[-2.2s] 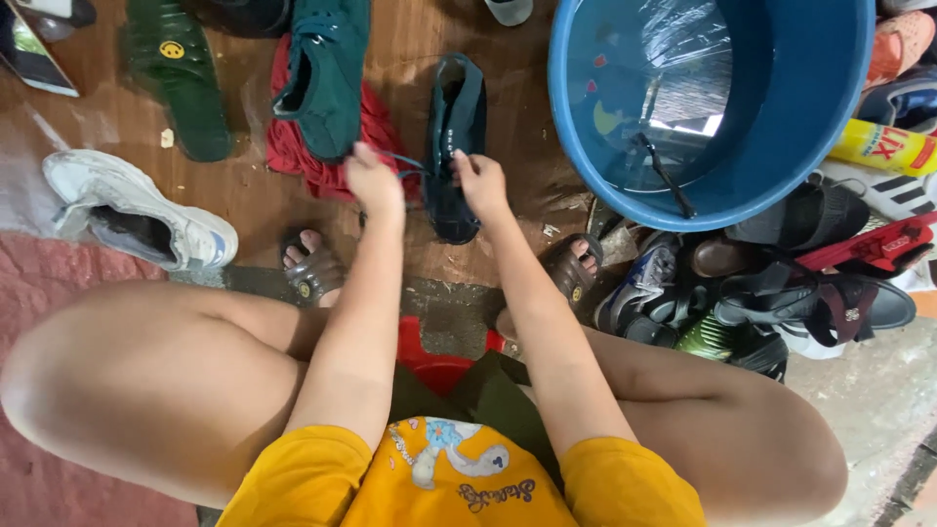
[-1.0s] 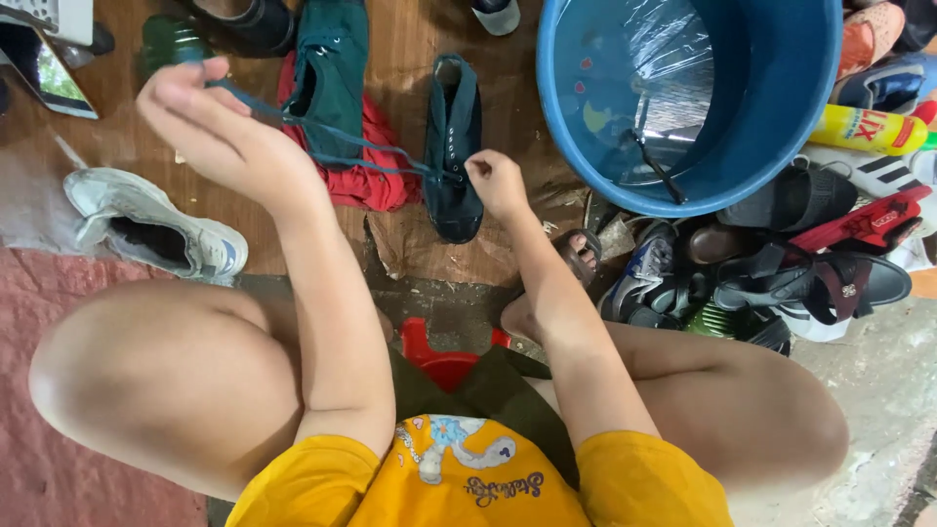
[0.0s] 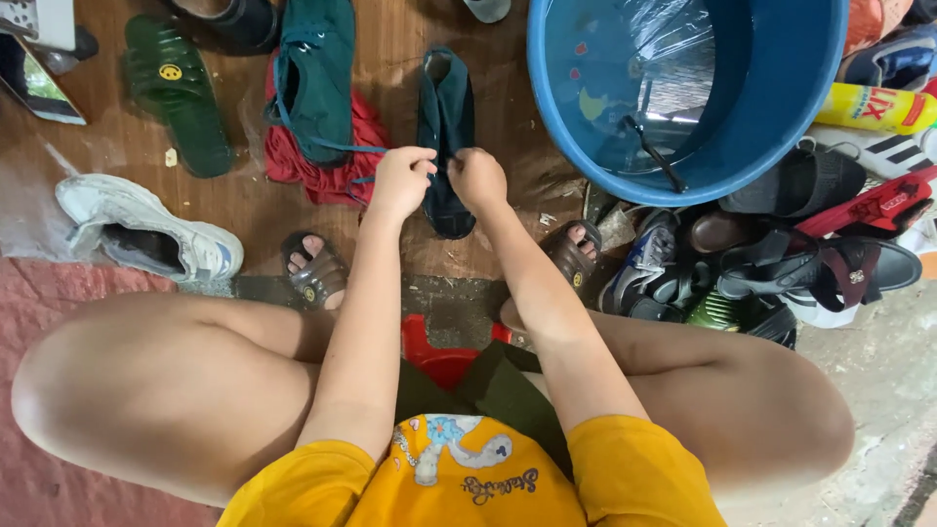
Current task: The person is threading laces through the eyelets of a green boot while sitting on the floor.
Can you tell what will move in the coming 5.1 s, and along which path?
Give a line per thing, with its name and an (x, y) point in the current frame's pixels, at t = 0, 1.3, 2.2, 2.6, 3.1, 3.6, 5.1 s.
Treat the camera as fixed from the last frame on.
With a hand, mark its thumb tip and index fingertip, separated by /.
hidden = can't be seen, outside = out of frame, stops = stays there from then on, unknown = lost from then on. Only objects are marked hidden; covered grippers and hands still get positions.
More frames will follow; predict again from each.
dark green canvas boot: (447, 135) (444, 133) (444, 129) (445, 128) (451, 141) (451, 141) (455, 163)
teal shoelace: (369, 151) (382, 151) (387, 151) (390, 152) (437, 165) (485, 171) (584, 198)
left hand: (421, 164)/(435, 157) (438, 161)/(438, 157) (451, 158)/(448, 152) (445, 164)/(445, 150) (405, 138)/(411, 133) (410, 139)/(420, 133) (410, 133)/(395, 173)
right hand: (454, 163)/(459, 161) (467, 156)/(464, 166) (465, 155)/(460, 164) (465, 161)/(461, 160) (522, 156)/(513, 154) (736, 214)/(717, 206) outside

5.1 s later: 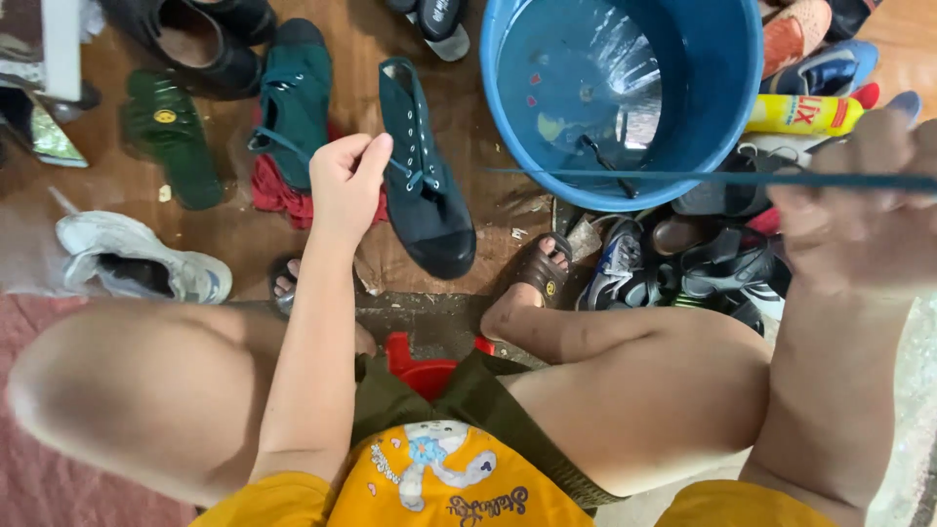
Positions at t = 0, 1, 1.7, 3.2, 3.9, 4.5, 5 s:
dark green canvas boot: (423, 173) (462, 252) (513, 81) (526, 128) (438, 45) (459, 27) (464, 23)
teal shoelace: (512, 173) (431, 301) (458, 218) (513, 268) (385, 201) (416, 193) (425, 190)
left hand: (382, 144)/(372, 177) (436, 243)/(396, 293) (441, 230)/(394, 233) (438, 250)/(424, 198) (349, 212)/(287, 182) (386, 187)/(318, 140) (398, 186)/(330, 141)
right hand: (932, 178)/(928, 208) (451, 147)/(465, 111) (523, 132)/(538, 126) (832, 125)/(713, 53) (473, 173)/(481, 159) (487, 141)/(454, 184) (475, 124)/(455, 167)

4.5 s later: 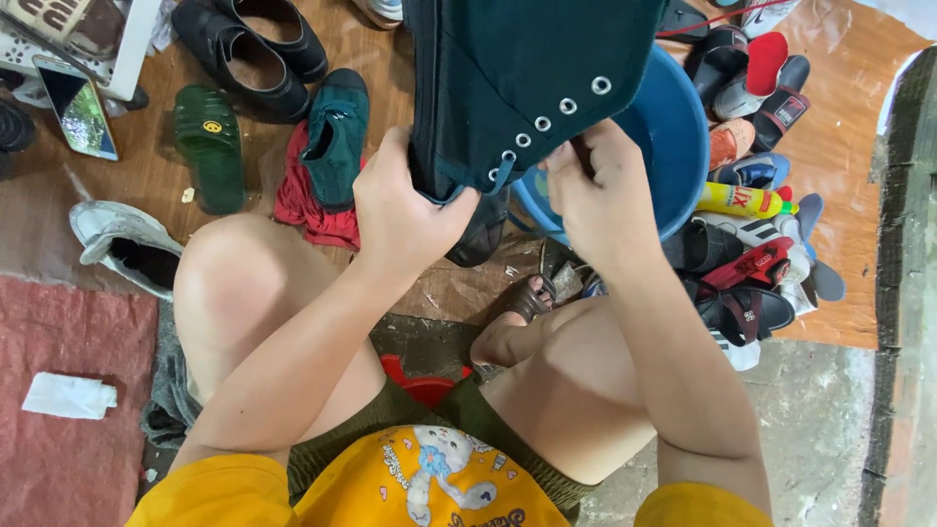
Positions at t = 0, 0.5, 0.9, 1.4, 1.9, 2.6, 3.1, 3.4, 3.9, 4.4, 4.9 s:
dark green canvas boot: (512, 88) (515, 87) (522, 97) (510, 85) (515, 80) (490, 71) (498, 82) (499, 93) (496, 107) (503, 109) (530, 122)
teal shoelace: (502, 176) (504, 177) (506, 183) (500, 160) (492, 163) (490, 144) (553, 95) (548, 93) (497, 137) (490, 134) (504, 158)
left hand: (472, 175)/(430, 137) (480, 176)/(434, 140) (475, 177)/(433, 143) (470, 164)/(433, 132) (473, 150)/(434, 120) (470, 133)/(428, 113) (460, 140)/(429, 117) (460, 155)/(438, 137) (471, 151)/(448, 130) (462, 160)/(460, 140) (482, 181)/(476, 139)
right hand: (564, 138)/(541, 163) (553, 131)/(535, 157) (562, 132)/(539, 168) (542, 158)/(524, 186) (486, 144)/(530, 106) (499, 89)/(501, 70) (655, 20)/(667, 48) outside outside outside (588, 111)/(577, 142)

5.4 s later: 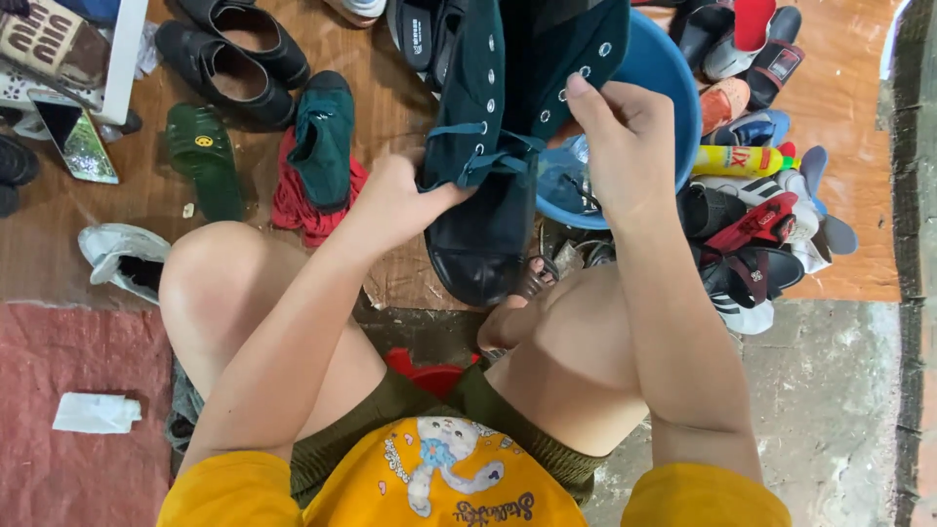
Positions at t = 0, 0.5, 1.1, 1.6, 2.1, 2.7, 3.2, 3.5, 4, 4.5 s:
dark green canvas boot: (505, 132) (516, 128) (501, 135) (507, 125) (495, 144) (491, 162) (479, 154) (478, 151) (475, 155) (460, 156)
teal shoelace: (483, 161) (488, 164) (454, 155) (397, 141) (392, 216) (505, 207) (493, 207) (493, 206) (488, 191) (483, 185)
left hand: (468, 187)/(452, 176) (454, 203)/(437, 200) (397, 156)/(415, 151) (150, 231)/(163, 169) (85, 299)/(146, 305) (469, 184)/(491, 174) (478, 187)/(474, 206) (479, 175)/(474, 194) (492, 175)/(480, 186) (497, 192)/(465, 188)
right hand: (580, 81)/(566, 122) (598, 73)/(581, 112) (579, 84)/(577, 134) (571, 95)/(564, 131) (561, 106)/(549, 135) (542, 122)/(542, 171) (529, 135)/(536, 186) (523, 137)/(528, 185) (514, 141)/(521, 186) (503, 152)/(515, 188)

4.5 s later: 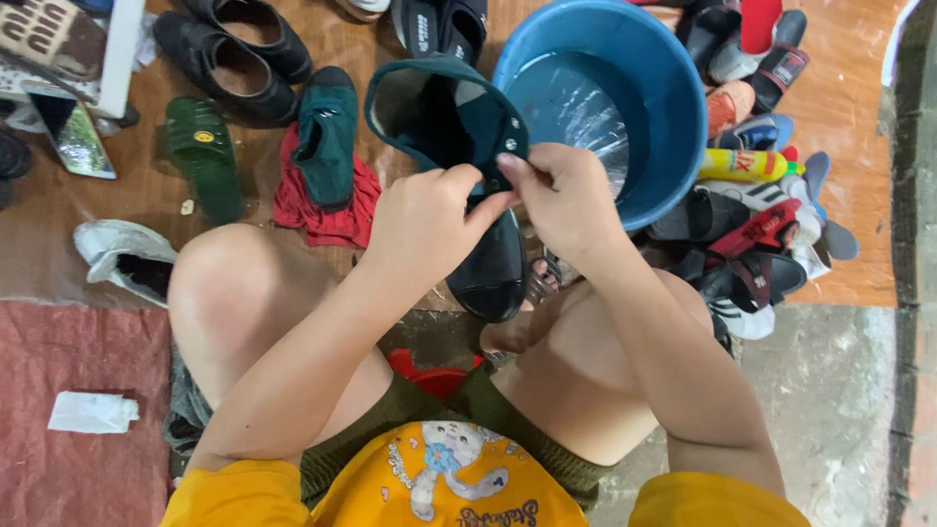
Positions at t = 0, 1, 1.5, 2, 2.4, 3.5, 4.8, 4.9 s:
dark green canvas boot: (468, 161) (469, 176) (425, 149) (418, 151) (413, 150) (418, 160) (443, 161) (442, 158)
teal shoelace: (490, 190) (477, 212) (463, 206) (457, 208) (459, 201) (582, 166) (530, 183) (518, 187)
left hand: (505, 198)/(472, 194) (371, 112)/(397, 121) (341, 113)/(369, 103) (309, 121)/(317, 97) (296, 118)/(306, 96) (353, 107)/(358, 115) (428, 132)/(420, 149) (425, 130)/(418, 147)
right hand: (512, 157)/(523, 194) (538, 145)/(547, 181) (495, 199)/(493, 164) (491, 200)/(525, 171) (530, 152)/(529, 145) outside/(894, 167) (692, 70)/(659, 85) (591, 98)/(564, 104)

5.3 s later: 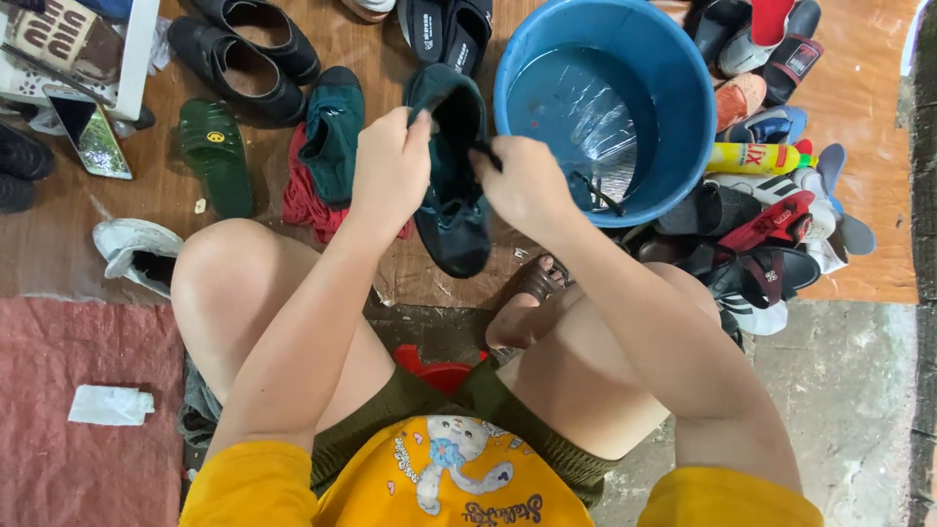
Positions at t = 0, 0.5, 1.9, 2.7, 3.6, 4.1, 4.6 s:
dark green canvas boot: (449, 168) (495, 162) (423, 200) (443, 191) (502, 229) (519, 243) (533, 200)
teal shoelace: (457, 208) (487, 213) (500, 186) (502, 195) (505, 233) (568, 233) (588, 225)
left hand: (412, 109)/(429, 132) (401, 130)/(430, 127) (386, 138)/(388, 169) (385, 124)/(393, 159) (492, 188)/(460, 204) (517, 232)/(498, 236) (500, 211)/(495, 214)
right hand: (476, 157)/(491, 172) (575, 107)/(566, 139) (914, 116)/(875, 128) (866, 148)/(814, 143) (874, 142)/(830, 106) (865, 145)/(819, 124) (870, 160)/(852, 132)

